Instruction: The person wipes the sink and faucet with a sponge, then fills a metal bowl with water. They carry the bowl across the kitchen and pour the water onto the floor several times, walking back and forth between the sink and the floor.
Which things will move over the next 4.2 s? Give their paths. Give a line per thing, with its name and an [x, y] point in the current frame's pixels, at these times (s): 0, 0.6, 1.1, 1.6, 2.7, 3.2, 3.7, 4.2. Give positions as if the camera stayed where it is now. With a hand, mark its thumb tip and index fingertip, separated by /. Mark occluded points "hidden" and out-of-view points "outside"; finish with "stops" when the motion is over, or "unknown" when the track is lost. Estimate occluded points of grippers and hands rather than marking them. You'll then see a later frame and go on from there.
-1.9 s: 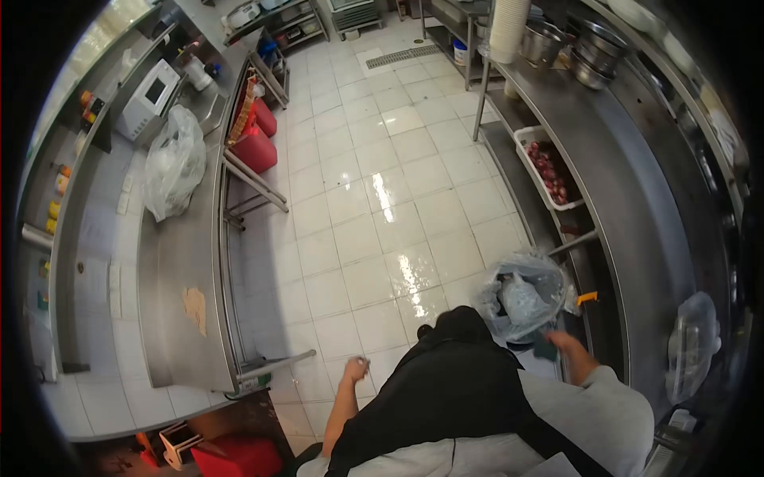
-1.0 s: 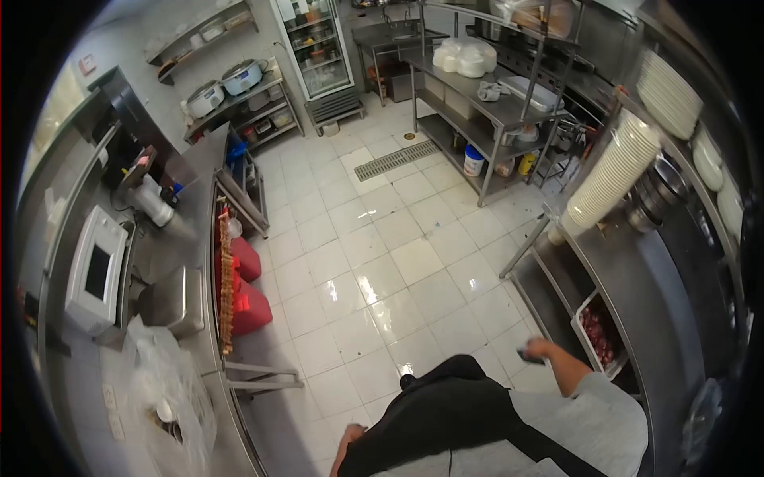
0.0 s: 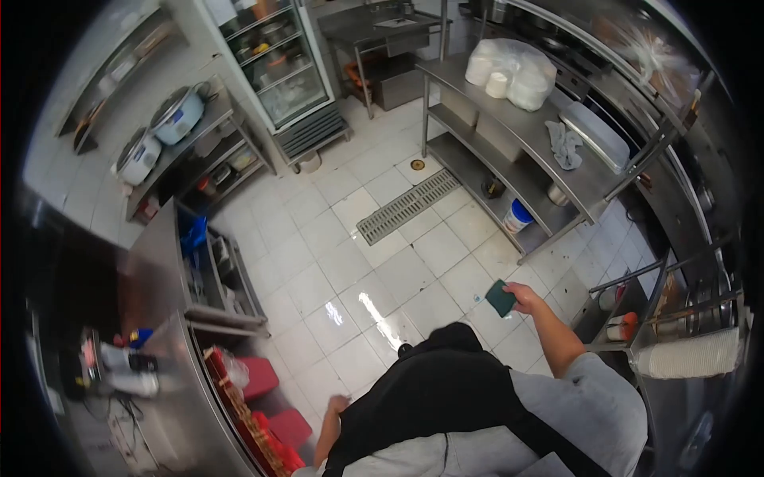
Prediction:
green scouring sponge: [500, 298] [426, 145] [406, 118] [375, 76] [408, 11] stops
large metal bowl: hidden hidden hidden hidden hidden hidden [396, 48] [407, 18]
left hand: [348, 392]/[347, 393] [315, 254]/[316, 253] [341, 121]/[342, 127] [376, 51]/[376, 53] [402, 10]/[396, 9] [377, 54]/[373, 55] [374, 58]/[372, 60] [389, 16]/[389, 18]
right hand: [504, 284]/[499, 282] [431, 113]/[423, 115] [406, 91]/[403, 94] [384, 49]/[386, 53] [433, 22]/[433, 24] [405, 41]/[407, 42] [414, 37]/[415, 38] [426, 17]/[426, 19]

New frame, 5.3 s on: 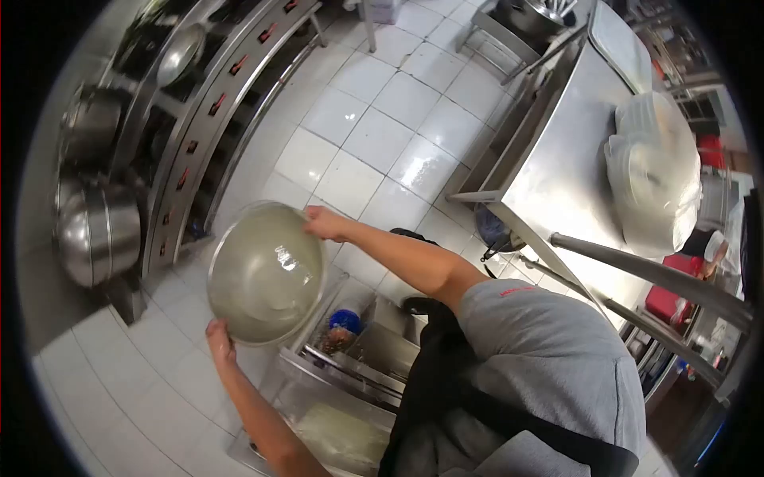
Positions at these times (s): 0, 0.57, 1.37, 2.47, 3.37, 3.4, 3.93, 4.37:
large metal bowl: [267, 273] [333, 188] [344, 145] [349, 436] [351, 441] [349, 444] [283, 413] [255, 171]
left hand: [225, 315]/[225, 315] [284, 203]/[285, 205] [293, 127]/[291, 129] [370, 429]/[370, 428] [386, 457]/[384, 456] [385, 461]/[384, 460] [306, 456]/[304, 451] [213, 235]/[210, 233]
right hand: [302, 228]/[304, 223] [382, 181]/[385, 177] [398, 145]/[402, 142] [314, 473]/[307, 459] [326, 422]/[314, 417] [325, 426]/[313, 422] [279, 374]/[257, 366] [330, 142]/[314, 110]

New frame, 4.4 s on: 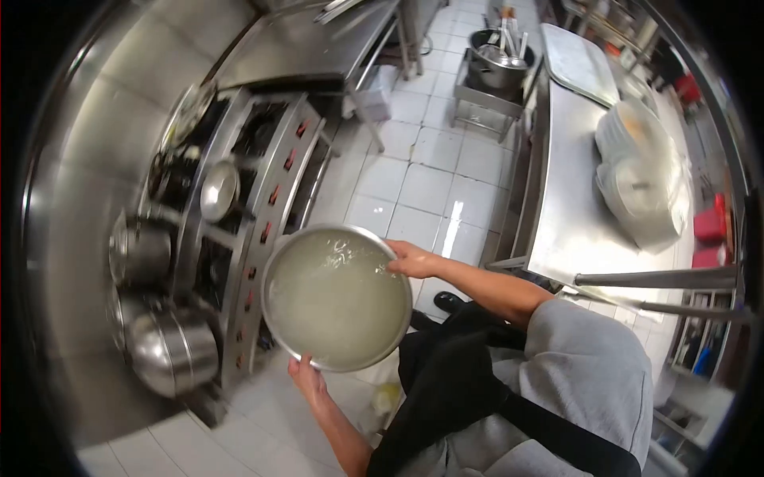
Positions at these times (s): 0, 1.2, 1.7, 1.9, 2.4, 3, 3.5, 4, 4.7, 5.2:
large metal bowl: [337, 298] [440, 228] [423, 149] [418, 190] [425, 422] outside outside [440, 473] outside [448, 386]
left hand: [309, 350]/[306, 349] [405, 223]/[406, 223] [396, 159]/[392, 164] [388, 180]/[386, 185] [441, 375]/[456, 358] outside [423, 453]/[427, 450] [464, 443]/[468, 440] [475, 476]/[472, 474] [431, 351]/[442, 346]
right hand: [391, 267]/[370, 244] [470, 236]/[474, 229] [440, 135]/[443, 140] [442, 200]/[454, 200] [393, 466]/[405, 460] outside outside outside outside [422, 426]/[443, 428]

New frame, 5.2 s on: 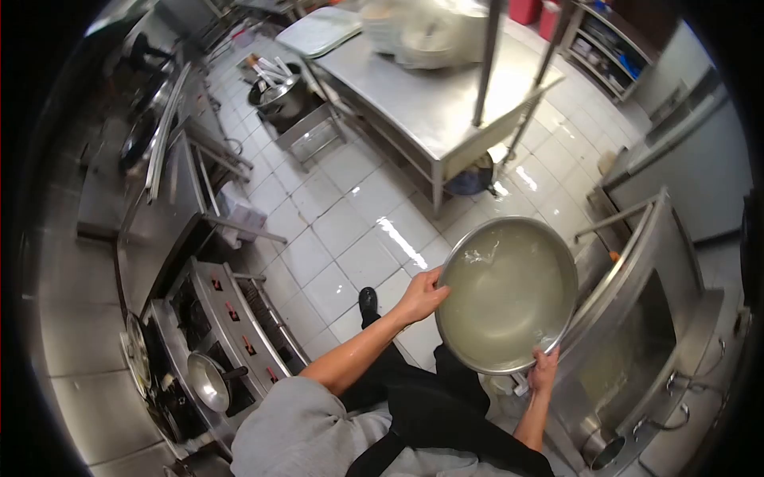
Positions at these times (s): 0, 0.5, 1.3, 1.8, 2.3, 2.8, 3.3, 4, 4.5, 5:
large metal bowl: [506, 296] [393, 269] [397, 257] [448, 283] [321, 207] [490, 297] [620, 380] [636, 381] [621, 353] [599, 346]
left hand: [453, 287]/[457, 275] [361, 285]/[362, 286] [363, 277]/[359, 275] [429, 307]/[428, 309] [325, 243]/[324, 248] [429, 303]/[436, 300] [603, 344]/[605, 309] [618, 307]/[612, 302] [623, 325]/[627, 315] [616, 313]/[612, 311]
right hand: [537, 348]/[551, 328] [428, 270]/[428, 261] [440, 270]/[441, 256] [457, 253]/[460, 249] [303, 189]/[310, 182] [543, 339]/[557, 306] [616, 433]/[624, 425] [633, 405]/[648, 410] [600, 382]/[605, 391] [577, 376]/[576, 381]

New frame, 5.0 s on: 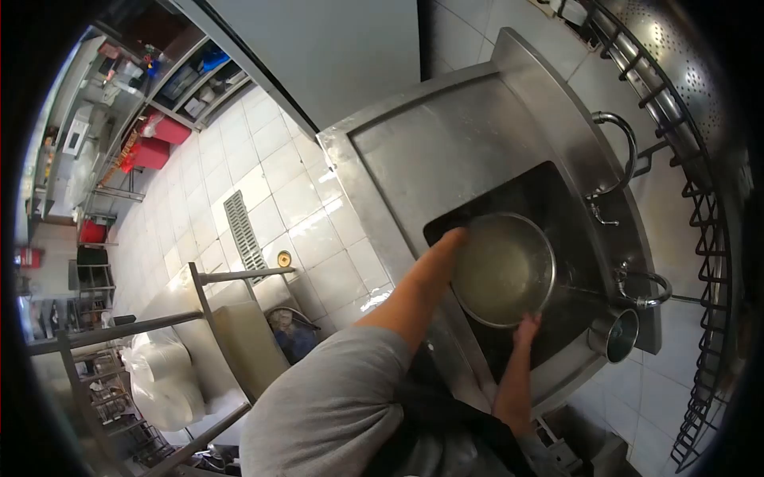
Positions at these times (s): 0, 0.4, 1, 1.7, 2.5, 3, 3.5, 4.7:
large metal bowl: [503, 270] [527, 263] [306, 190] [183, 159] [199, 123] [218, 132] [199, 209] [192, 179]
left hand: [473, 240]/[469, 238] [464, 226]/[465, 224] [245, 199]/[254, 199] [166, 193]/[170, 194] [193, 147]/[197, 148] [229, 146]/[233, 146] [208, 222]/[210, 223] [210, 191]/[212, 190]
right hand: [523, 309]/[530, 302] [566, 316]/[578, 297] [389, 199]/[395, 171] [208, 121]/[204, 122] [208, 97]/[206, 101] [208, 116]/[208, 120] [192, 192]/[192, 197] [175, 172]/[179, 169]

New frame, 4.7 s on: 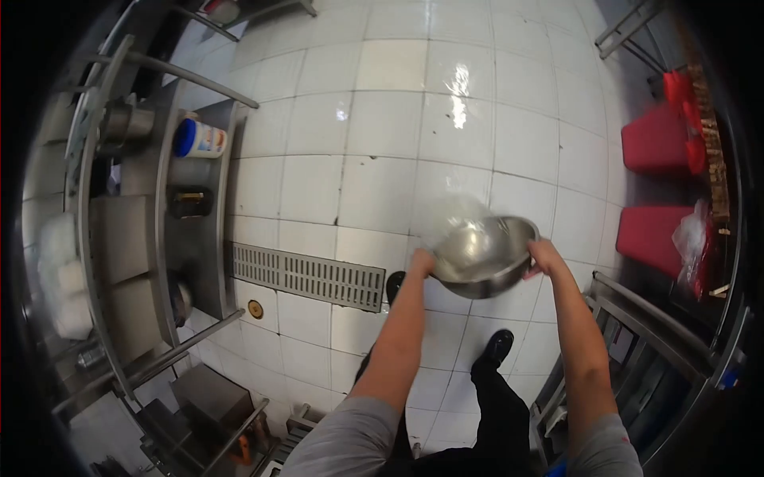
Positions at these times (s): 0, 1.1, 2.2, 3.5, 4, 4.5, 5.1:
large metal bowl: [483, 255] outside [133, 446] [164, 447] [156, 458] outside outside
left hand: [431, 264]/[429, 269] outside [191, 467]/[192, 476] [171, 457]/[190, 471] [164, 467]/[174, 470] outside outside
right hand: [527, 243]/[526, 253] outside [128, 437]/[124, 431] [148, 426]/[149, 430] [139, 439]/[144, 438] outside outside

